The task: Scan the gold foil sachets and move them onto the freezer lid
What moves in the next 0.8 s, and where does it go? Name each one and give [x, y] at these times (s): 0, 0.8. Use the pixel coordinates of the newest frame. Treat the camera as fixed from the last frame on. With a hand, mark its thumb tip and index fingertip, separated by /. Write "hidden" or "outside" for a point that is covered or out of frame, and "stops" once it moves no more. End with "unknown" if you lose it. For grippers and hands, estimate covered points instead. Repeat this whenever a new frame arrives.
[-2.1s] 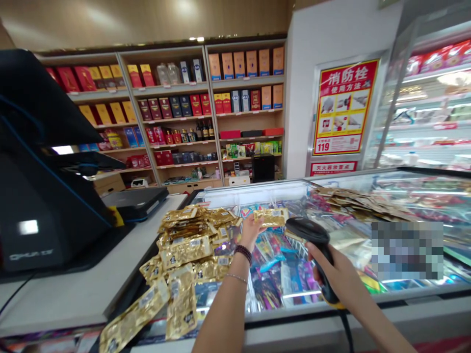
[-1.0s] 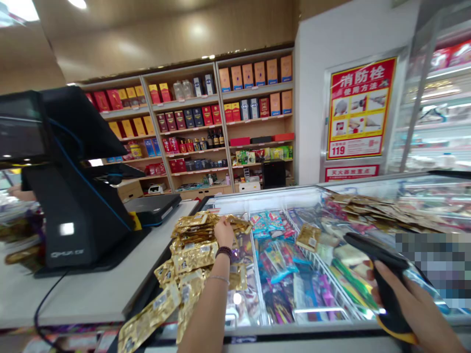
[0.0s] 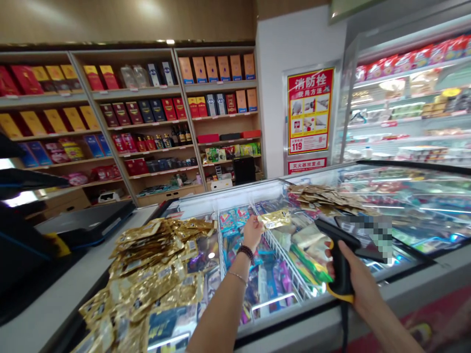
black and yellow barcode scanner: [340, 250] [284, 257]
gold foil sachet: [275, 219] [250, 228]
left hand: [267, 222]/[263, 221] [243, 229]/[241, 225]
right hand: [335, 240]/[330, 248] [273, 252]/[281, 272]

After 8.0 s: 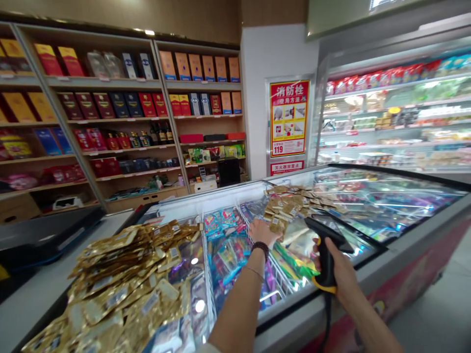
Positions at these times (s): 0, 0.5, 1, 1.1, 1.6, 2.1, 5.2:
black and yellow barcode scanner: [327, 245] [311, 248] [302, 250] [295, 249] [256, 250] [255, 251] [325, 246]
gold foil sachet: [277, 227] [256, 220] [246, 223] [239, 226] [223, 225] [222, 225] hidden
left hand: [281, 235]/[271, 228] [254, 224]/[249, 223] [241, 224]/[238, 226] [235, 226]/[231, 229] [214, 225]/[213, 225] [214, 225]/[212, 226] [265, 216]/[261, 206]
right hand: [322, 235]/[316, 243] [303, 238]/[303, 249] [293, 241]/[293, 255] [285, 242]/[287, 258] [247, 251]/[254, 264] [244, 251]/[252, 265] [322, 239]/[315, 243]

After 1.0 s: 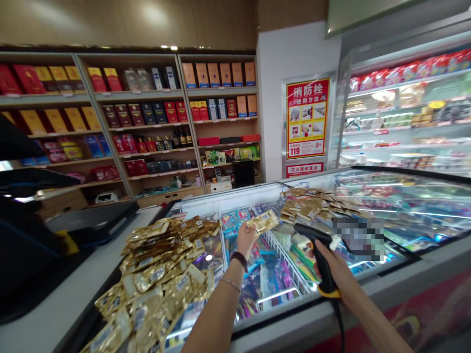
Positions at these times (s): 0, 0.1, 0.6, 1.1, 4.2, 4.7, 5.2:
black and yellow barcode scanner: [321, 249] [314, 248] [276, 245] [274, 245] [345, 246] [321, 246] [258, 255]
gold foil sachet: [263, 222] [257, 224] [242, 221] [241, 222] hidden hidden hidden
gold foil sachet: hidden hidden hidden hidden [281, 209] [239, 220] [227, 220]
left hand: [259, 222]/[255, 224] [253, 223]/[249, 226] [235, 220]/[233, 221] [234, 221]/[232, 222] [282, 216]/[277, 206] [229, 220]/[231, 221] [215, 223]/[214, 228]
right hand: [311, 239]/[311, 254] [303, 240]/[305, 256] [267, 244]/[273, 257] [265, 244]/[271, 259] [342, 239]/[334, 244] [314, 237]/[312, 244] [248, 258]/[254, 268]

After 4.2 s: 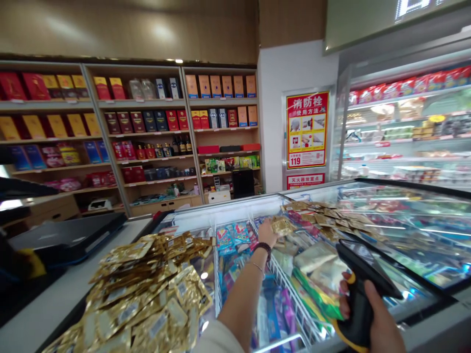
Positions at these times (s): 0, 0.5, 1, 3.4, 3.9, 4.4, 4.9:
black and yellow barcode scanner: [362, 285] [332, 283] [253, 294] hidden hidden hidden [276, 288]
gold foil sachet: [281, 227] [233, 241] [218, 242] hidden hidden hidden hidden
gold foil sachet: hidden hidden hidden [278, 222] [267, 223] [228, 229] [228, 256]
left hand: [282, 236]/[277, 223] [222, 240]/[224, 242] [204, 244]/[203, 251] [283, 228]/[275, 220] [261, 218]/[259, 212] [226, 231]/[219, 223] [216, 249]/[215, 256]
right hand: [358, 277]/[347, 279] [322, 271]/[319, 278] [239, 299]/[247, 310] unknown

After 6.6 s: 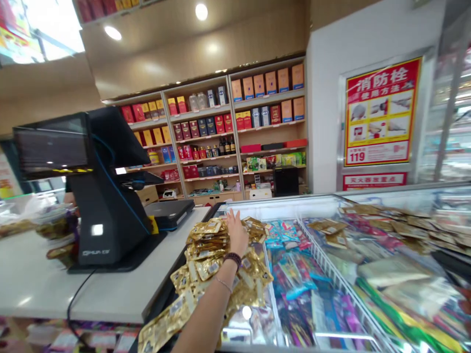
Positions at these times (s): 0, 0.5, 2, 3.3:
black and yellow barcode scanner: hidden outside outside [341, 281]
gold foil sachet: [327, 227] [327, 227] [342, 222] [276, 237]
left hand: [243, 230]/[242, 212] [310, 224]/[308, 218] [339, 230]/[326, 214] [270, 236]/[269, 237]

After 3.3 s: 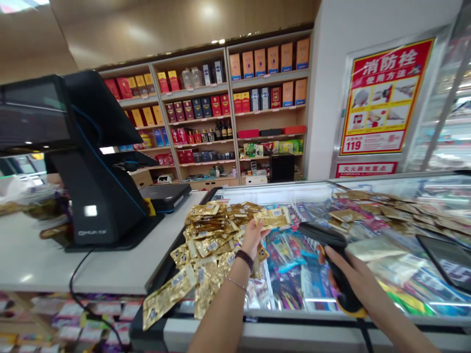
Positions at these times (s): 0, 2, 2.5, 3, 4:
black and yellow barcode scanner: [335, 255] hidden outside outside hidden
gold foil sachet: [346, 216] [346, 216] [346, 216] [342, 208] [283, 215]
left hand: [268, 217]/[267, 219] [261, 205]/[251, 194] [339, 212]/[328, 206] [333, 208]/[331, 210] [275, 218]/[272, 217]

